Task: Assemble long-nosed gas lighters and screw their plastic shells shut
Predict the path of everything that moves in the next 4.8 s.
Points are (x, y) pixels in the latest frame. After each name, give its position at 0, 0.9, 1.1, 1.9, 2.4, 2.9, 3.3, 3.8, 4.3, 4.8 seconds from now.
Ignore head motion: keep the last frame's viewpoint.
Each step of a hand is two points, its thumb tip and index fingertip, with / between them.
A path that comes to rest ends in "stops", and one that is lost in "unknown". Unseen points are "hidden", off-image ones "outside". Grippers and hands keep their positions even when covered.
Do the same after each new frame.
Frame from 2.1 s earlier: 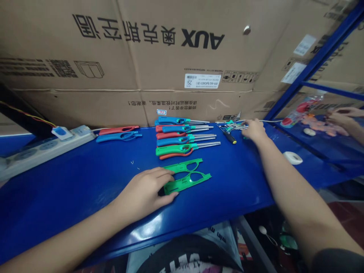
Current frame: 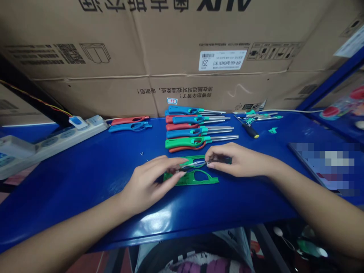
metal nozzle tube with teal tip and wired igniter: (208, 163) (209, 160) (209, 160) (212, 168) (211, 175) (215, 182) (215, 178) stops
left hand: (181, 174)/(187, 162) (184, 178)/(188, 171) (184, 179)/(189, 173) (182, 172)/(185, 168) (184, 177)/(187, 175) (186, 179)/(191, 176) stops
right hand: (209, 167)/(207, 166) (214, 163)/(203, 162) (214, 163)/(202, 162) (214, 174)/(210, 171) (213, 177)/(206, 177) (218, 185)/(211, 181) (220, 180)/(214, 178) (220, 179)/(214, 181) (216, 181)/(214, 183) (218, 183)/(214, 184)

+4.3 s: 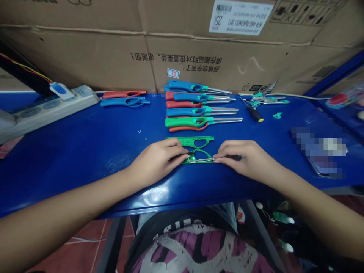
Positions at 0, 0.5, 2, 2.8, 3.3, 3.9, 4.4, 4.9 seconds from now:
metal nozzle tube with teal tip and wired igniter: (215, 159) (213, 159) (211, 157) (209, 157) (206, 157) (207, 155) (226, 152) (225, 150)
left hand: (188, 158)/(191, 155) (188, 158)/(190, 155) (188, 157)/(189, 154) (184, 171)/(187, 151) (185, 165)/(191, 150) (184, 166)/(188, 156) (178, 166)/(191, 161) (177, 165)/(189, 162)
right hand: (216, 160)/(214, 162) (218, 163)/(213, 164) (211, 163)/(206, 161) (207, 161)/(207, 160) (201, 156)/(200, 157) (207, 156)/(204, 159) (225, 120)/(223, 121) unknown

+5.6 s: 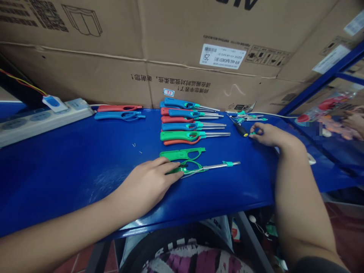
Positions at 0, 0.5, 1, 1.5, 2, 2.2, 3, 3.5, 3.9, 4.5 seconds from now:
metal nozzle tube with teal tip and wired igniter: (218, 165) (219, 164) (219, 164) (219, 164) (218, 164) (206, 165) hidden hidden hidden hidden
small teal plastic trigger: (253, 134) (224, 148) (223, 146) (218, 145) (212, 144) (195, 157) (189, 162) (187, 165) stops
left hand: (172, 179)/(183, 174) (174, 178)/(184, 174) (175, 177)/(184, 173) (175, 177)/(185, 173) (177, 176)/(185, 170) (178, 176)/(184, 167) (177, 176)/(184, 167) (178, 177)/(184, 168) (178, 178)/(182, 168) (175, 180)/(184, 165)
right hand: (250, 136)/(251, 134) (221, 145)/(218, 148) (222, 153)/(220, 144) (215, 144)/(227, 151) (214, 151)/(216, 152) (203, 162)/(204, 163) (199, 166)/(199, 169) (198, 169)/(200, 173) (201, 166)/(198, 172) (200, 170)/(200, 173)

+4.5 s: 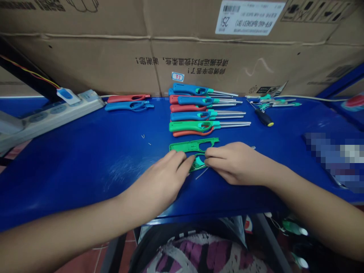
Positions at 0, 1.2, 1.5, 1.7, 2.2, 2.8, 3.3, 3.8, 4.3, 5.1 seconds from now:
metal nozzle tube with teal tip and wired igniter: hidden hidden hidden hidden (230, 154) (233, 158) (234, 158) (233, 158) (235, 159) (251, 152)
small translucent valve piece: hidden hidden hidden hidden hidden hidden hidden hidden (226, 113) (185, 148)
left hand: (185, 174)/(195, 159) (179, 182)/(197, 167) (182, 179)/(196, 166) (180, 179)/(195, 164) (175, 179)/(195, 165) (178, 178)/(194, 166) (178, 178)/(193, 168) (180, 174)/(192, 164) (192, 165)/(194, 139) (189, 151)/(190, 148)
right hand: (213, 164)/(212, 168) (206, 164)/(207, 167) (206, 165)/(207, 167) (207, 166)/(207, 166) (248, 113)/(240, 108) (269, 108)/(271, 102) (269, 103)/(270, 96) (262, 105)/(262, 100) (225, 117)/(231, 112) (204, 170)/(202, 170)

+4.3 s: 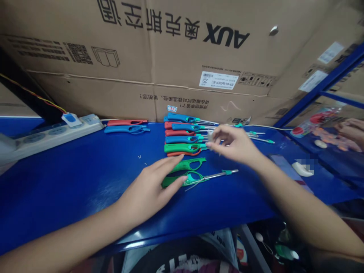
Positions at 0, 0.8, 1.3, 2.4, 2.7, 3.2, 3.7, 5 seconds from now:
metal nozzle tube with teal tip and wired igniter: (218, 174) (229, 169) stops
small translucent valve piece: (209, 139) (179, 167) (184, 172) (186, 178) (186, 178) (186, 180) (186, 179) (180, 182)
left hand: (185, 180)/(187, 159) (183, 169)/(183, 167) (184, 174)/(186, 175) (185, 178)/(187, 181) (186, 179)/(188, 181) (185, 181)/(189, 181) (185, 181)/(189, 182) (180, 183)/(182, 185)
right hand: (209, 142)/(213, 138) (195, 186)/(193, 186) (190, 178)/(192, 177) (191, 178)/(191, 179) (191, 179)/(191, 181) (190, 178)/(191, 182) (189, 178)/(190, 181) (191, 164)/(188, 161)

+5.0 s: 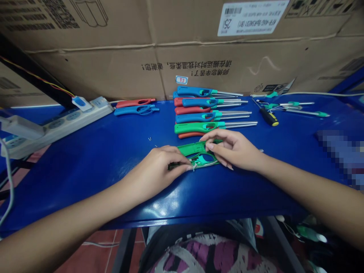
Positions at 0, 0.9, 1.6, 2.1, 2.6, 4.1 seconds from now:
metal nozzle tube with teal tip and wired igniter: (260, 151) (258, 151) (249, 151) (248, 148) (218, 158) hidden
left hand: (192, 167)/(195, 169) (185, 169)/(188, 170) (185, 171)/(189, 171) (186, 172)/(190, 170) (184, 170)/(187, 170) (194, 176)/(199, 167)
right hand: (205, 146)/(202, 142) (206, 155)/(199, 153) (205, 171)/(192, 167) (207, 172)/(193, 168) (210, 165)/(208, 163) (212, 155)/(206, 155)

